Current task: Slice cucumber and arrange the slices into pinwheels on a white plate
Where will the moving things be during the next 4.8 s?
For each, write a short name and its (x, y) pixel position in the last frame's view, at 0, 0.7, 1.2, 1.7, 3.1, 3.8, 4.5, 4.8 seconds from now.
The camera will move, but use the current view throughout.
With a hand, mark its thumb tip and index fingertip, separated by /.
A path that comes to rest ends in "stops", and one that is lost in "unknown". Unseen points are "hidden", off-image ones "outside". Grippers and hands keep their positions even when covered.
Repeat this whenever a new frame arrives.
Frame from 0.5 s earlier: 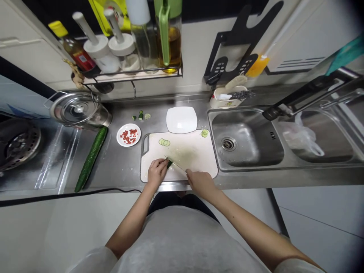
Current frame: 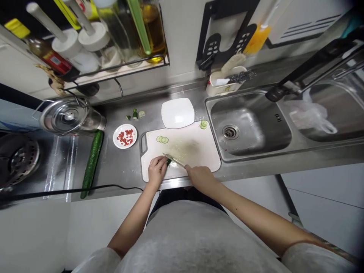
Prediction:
kitchen knife: (178, 162) (177, 163) (177, 160) (176, 159) (175, 157) (192, 162) (198, 158) (199, 155)
left hand: (165, 162)/(168, 158) (165, 161)/(168, 160) (165, 161)/(168, 159) (165, 161)/(168, 158) (165, 161)/(169, 157) (180, 155)/(180, 152) (167, 142)/(168, 140) (165, 139)/(165, 139)
right hand: (191, 175)/(190, 172) (191, 173)/(189, 172) (190, 171)/(187, 170) (189, 171)/(185, 169) (186, 166)/(183, 165) (200, 170)/(196, 159) (213, 169)/(211, 159) (212, 167)/(210, 160)

